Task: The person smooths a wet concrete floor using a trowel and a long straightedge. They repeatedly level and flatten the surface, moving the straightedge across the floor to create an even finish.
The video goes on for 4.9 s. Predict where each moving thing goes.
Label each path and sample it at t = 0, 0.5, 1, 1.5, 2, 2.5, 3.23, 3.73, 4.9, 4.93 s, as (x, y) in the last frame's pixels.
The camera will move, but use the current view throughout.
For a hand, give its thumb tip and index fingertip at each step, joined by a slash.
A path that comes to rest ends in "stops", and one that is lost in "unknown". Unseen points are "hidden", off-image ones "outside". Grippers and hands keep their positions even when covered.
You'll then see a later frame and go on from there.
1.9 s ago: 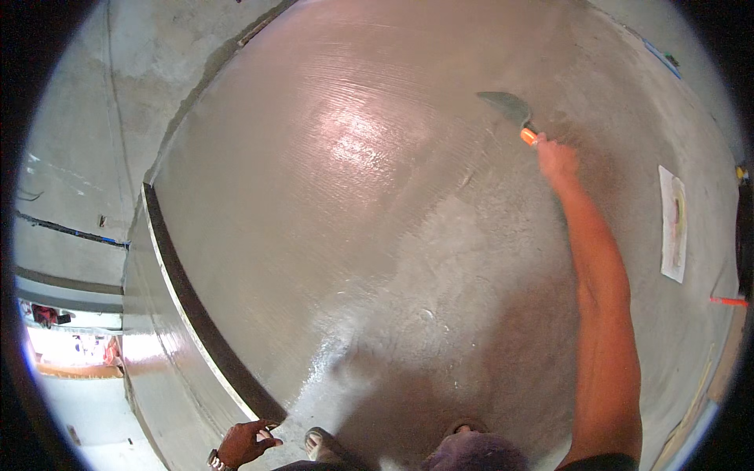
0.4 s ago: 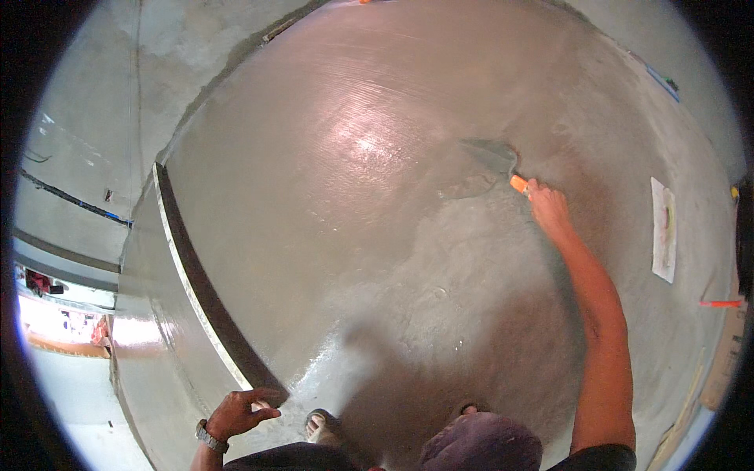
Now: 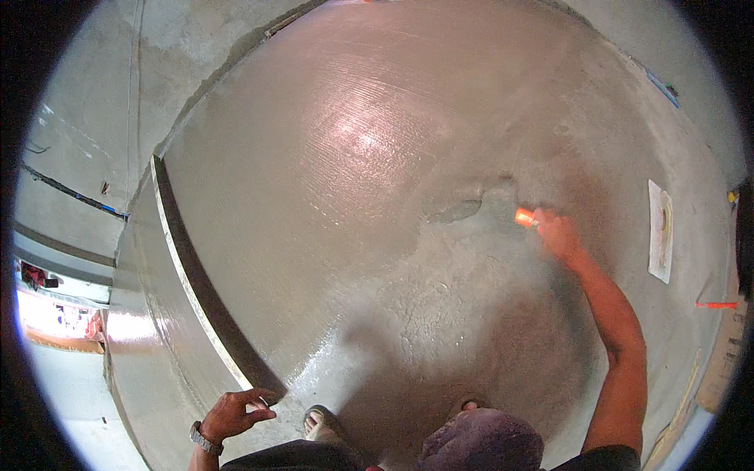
pointed trowel with orange handle: (504, 210) (497, 238) (465, 252) (557, 229) (489, 233) (581, 222) (551, 205) (501, 278) (382, 359) (381, 359)
left hand: (277, 416)/(272, 396) (277, 414)/(272, 395) (278, 416)/(273, 393) (276, 415)/(271, 390) (288, 409)/(284, 386) (286, 408)/(281, 384) stops
right hand: (541, 227)/(541, 218) (530, 267)/(532, 258) (484, 277)/(494, 264) (573, 239)/(572, 248) (511, 256)/(520, 242) (589, 229)/(592, 238) (563, 205)/(565, 216) (519, 290)/(521, 301) (414, 381)/(405, 353) (414, 379)/(406, 351)

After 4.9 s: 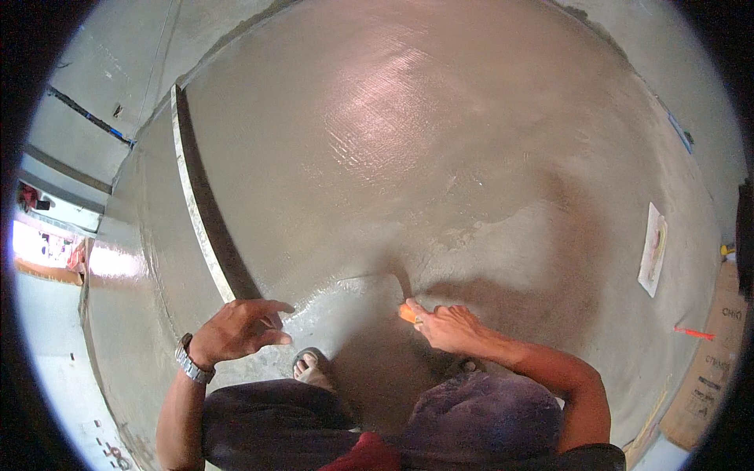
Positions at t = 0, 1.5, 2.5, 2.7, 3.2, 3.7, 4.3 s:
pointed trowel with orange handle: (391, 301) (553, 230) (583, 222) (581, 229) (562, 244) (559, 232) (569, 211)
left hand: (289, 342)/(287, 313) (285, 340)/(283, 311) (278, 331)/(276, 302) (283, 334)/(282, 308) (277, 342)/(279, 318) (281, 329)/(281, 301) (287, 318)/(286, 293)
right hand: (421, 326)/(416, 297) (559, 239)/(559, 231) (584, 260)/(594, 239) (583, 256)/(582, 248) (568, 263)/(554, 259) (564, 256)/(553, 254) (580, 235)/(586, 223)

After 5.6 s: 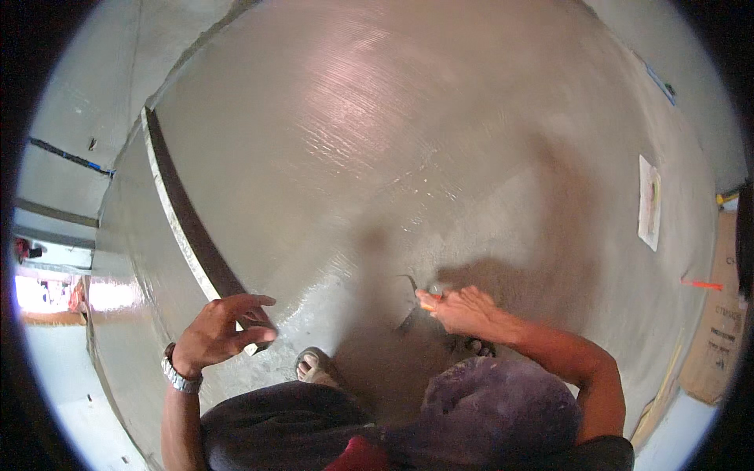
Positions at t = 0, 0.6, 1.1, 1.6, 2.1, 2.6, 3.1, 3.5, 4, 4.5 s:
pointed trowel with orange handle: (415, 300) (507, 159) (529, 159) (593, 230) (533, 172) (174, 222) (96, 349) outside outside outside
left hand: (278, 340)/(273, 305) (274, 337)/(269, 307) (272, 335)/(267, 306) (251, 413)/(261, 383) (230, 434)/(232, 412) (212, 392)/(195, 368) (167, 389)/(163, 392) (251, 469)/outside outside outside
right hand: (445, 305)/(424, 283) (516, 184)/(517, 160) (541, 172)/(544, 152) (603, 233)/(610, 225) (535, 196)/(540, 188) (206, 249)/(208, 232) (161, 339)/(150, 311) (222, 267)/(215, 247) (170, 279)/(169, 258) (164, 249)/(164, 227)

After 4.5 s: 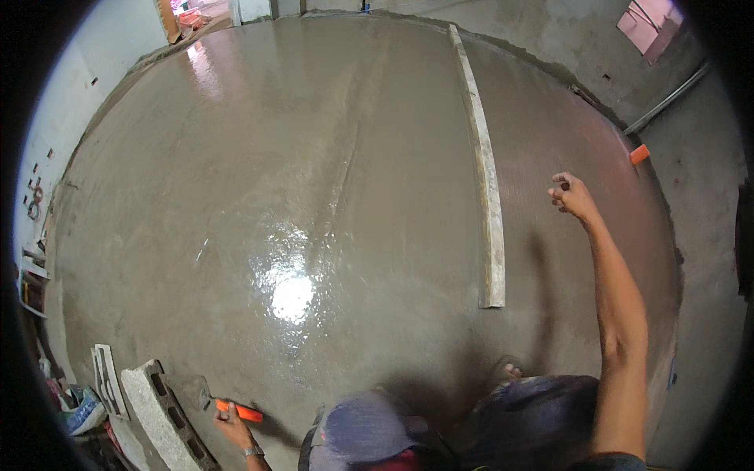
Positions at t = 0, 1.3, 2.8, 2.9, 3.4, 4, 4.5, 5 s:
long metal straightedge: (487, 159) (487, 159) (499, 178) (499, 176) (492, 150) (488, 144) (489, 158) (489, 156)
right hand: (552, 191)/(556, 180) (462, 173)/(462, 165) (496, 282)/(515, 278) (495, 283)/(514, 277) (492, 280)/(514, 263) (482, 288)/(503, 258) stops

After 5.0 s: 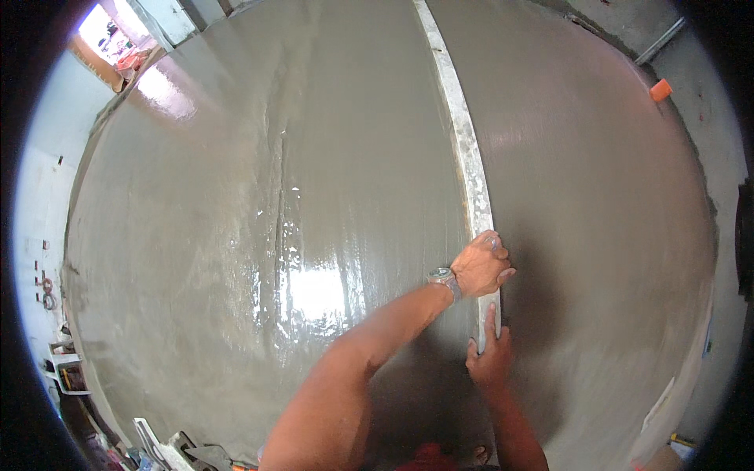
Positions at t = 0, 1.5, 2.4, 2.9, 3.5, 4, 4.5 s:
long metal straightedge: (467, 147) (446, 122) (439, 126) (439, 134) (429, 122) (427, 123) (424, 129)
left hand: (513, 269)/(503, 263) (492, 246)/(483, 242) (483, 256)/(474, 249) (484, 270)/(475, 263) (473, 249)/(466, 244) (469, 254)/(461, 248) (464, 258)/(454, 254)
right hand: (474, 344)/(493, 304) (454, 328)/(468, 287) (443, 336)/(456, 295) (442, 346)/(453, 306) (434, 332)/(446, 287) (429, 334)/(438, 290) (424, 340)/(433, 296)

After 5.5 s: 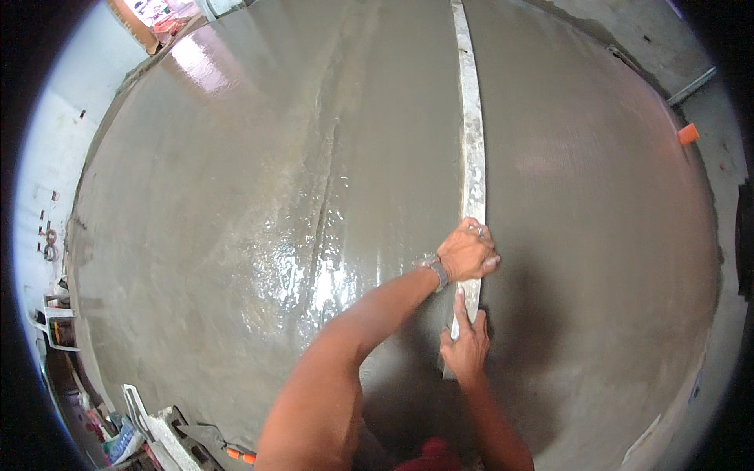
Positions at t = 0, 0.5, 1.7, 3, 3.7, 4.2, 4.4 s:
long metal straightedge: (474, 139) (467, 131) (458, 133) (456, 135) (451, 141) (448, 133) (442, 135)
left hand: (496, 266)/(486, 261) (489, 260)/(479, 255) (481, 261)/(472, 257) (480, 266)/(470, 263) (474, 269)/(466, 264) (472, 264)/(463, 259) (468, 260)/(458, 257)
right hand: (444, 337)/(461, 296) (439, 333)/(455, 290) (430, 337)/(444, 294) (428, 339)/(441, 296) (424, 342)/(437, 301) (423, 338)/(435, 294) (420, 335)/(431, 291)

